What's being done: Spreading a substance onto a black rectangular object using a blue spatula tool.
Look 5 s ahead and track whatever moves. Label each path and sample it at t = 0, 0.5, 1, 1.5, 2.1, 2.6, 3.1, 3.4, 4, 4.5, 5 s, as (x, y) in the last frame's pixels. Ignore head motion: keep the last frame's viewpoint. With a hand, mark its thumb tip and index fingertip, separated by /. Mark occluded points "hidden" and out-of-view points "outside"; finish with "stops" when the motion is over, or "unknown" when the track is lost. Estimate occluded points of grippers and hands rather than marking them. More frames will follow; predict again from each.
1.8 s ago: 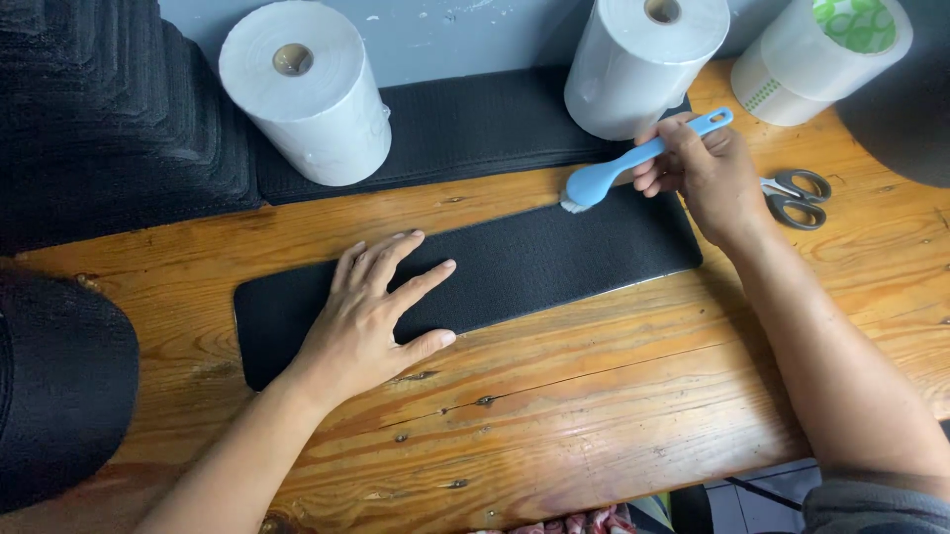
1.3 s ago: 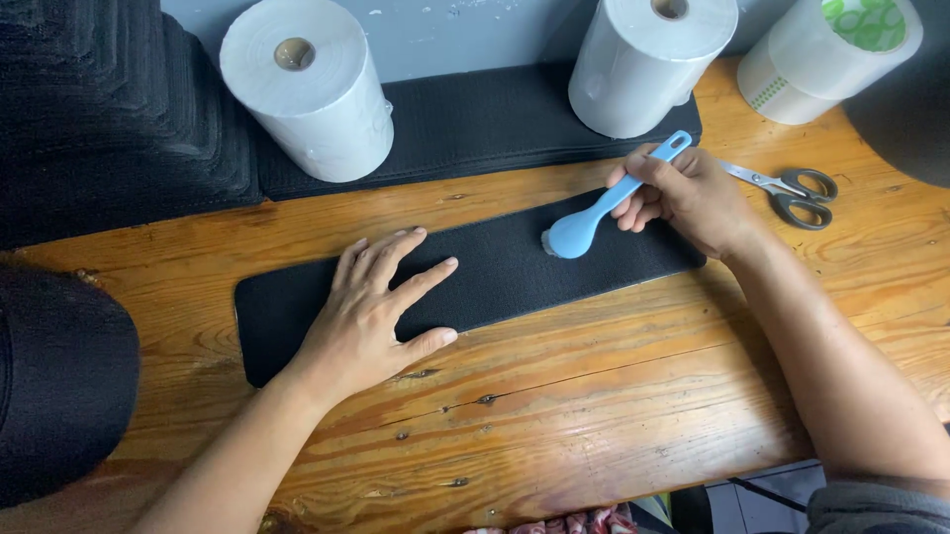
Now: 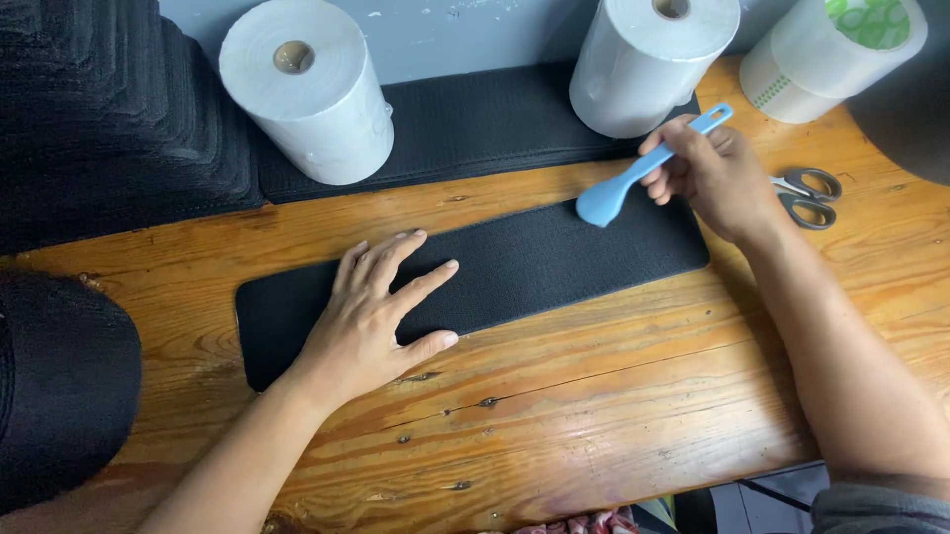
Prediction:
light blue plastic brush: (646, 166) (566, 212) (574, 195) (595, 187) (619, 169) (610, 173) (614, 186) (584, 254) (616, 224) (587, 177) (597, 171)
black rectangular fabric strip: (472, 279) (472, 279) (475, 277) (501, 278) (523, 272) stops
left hand: (453, 334)/(455, 267) (453, 333)/(455, 266) (454, 333)/(456, 266) (477, 336)/(479, 268) (506, 332)/(502, 261) (495, 333)/(496, 262) stops
right hand: (667, 125)/(644, 153) (586, 185)/(559, 205) (598, 168)/(570, 187) (620, 152)/(593, 171) (644, 136)/(615, 152) (634, 140)/(606, 158) (631, 148)/(606, 173) (582, 218)/(576, 250) (615, 184)/(605, 211) (616, 147)/(583, 162) (623, 144)/(592, 157)

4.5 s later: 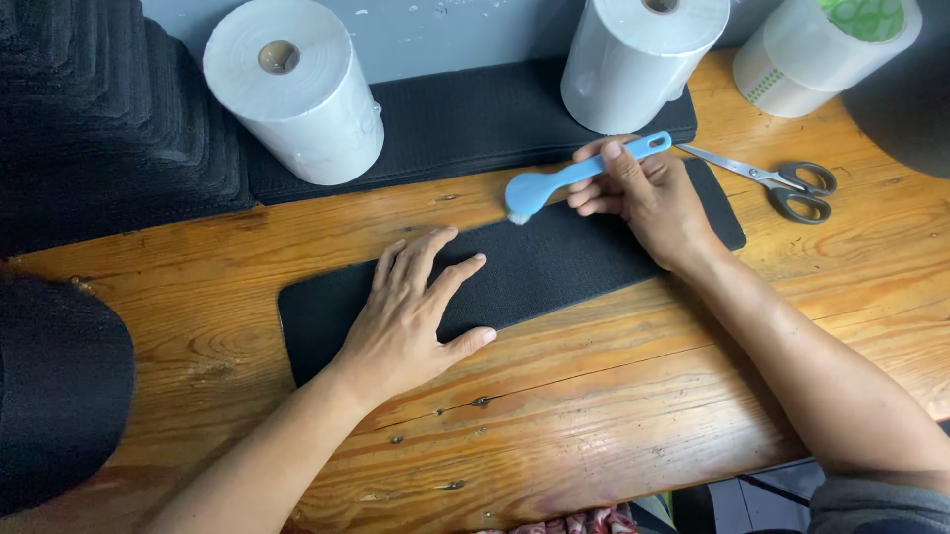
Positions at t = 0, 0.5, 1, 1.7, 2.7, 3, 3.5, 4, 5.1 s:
light blue plastic brush: (579, 174) (589, 168) (611, 179) (588, 260) (560, 230) (591, 169) (623, 149) (607, 182) (586, 252)
right hand: (608, 143)/(575, 159) (614, 140)/(584, 154) (629, 141)/(605, 165) (573, 225)/(575, 262) (568, 195)/(548, 223) (622, 134)/(588, 155) (653, 118)/(620, 131) (623, 144)/(597, 166) (581, 207)/(574, 249)

